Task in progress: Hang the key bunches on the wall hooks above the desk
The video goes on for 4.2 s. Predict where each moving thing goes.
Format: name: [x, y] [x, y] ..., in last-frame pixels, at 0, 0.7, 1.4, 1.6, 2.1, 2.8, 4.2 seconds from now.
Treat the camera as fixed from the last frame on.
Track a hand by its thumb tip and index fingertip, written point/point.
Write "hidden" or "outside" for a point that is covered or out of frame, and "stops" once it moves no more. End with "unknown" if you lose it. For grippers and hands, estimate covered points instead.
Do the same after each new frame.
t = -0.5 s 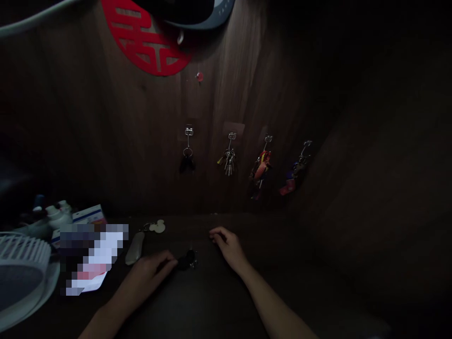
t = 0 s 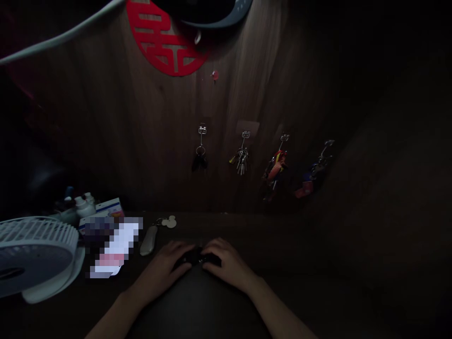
black key bunch with fob: [194, 256] [185, 258] [196, 257] [194, 260] [192, 258] [177, 207] [202, 163]
left hand: [189, 264]/[197, 247] [177, 268]/[190, 255] [197, 264]/[203, 253] [199, 264]/[202, 263] [190, 243]/[196, 252] [180, 187]/[185, 187] [199, 170]/[198, 173]
right hand: [204, 267]/[199, 258] [212, 252]/[207, 248] [206, 256]/[202, 256] [202, 262]/[199, 261] [215, 242]/[209, 244] [214, 246]/[209, 249] [216, 246]/[211, 249]

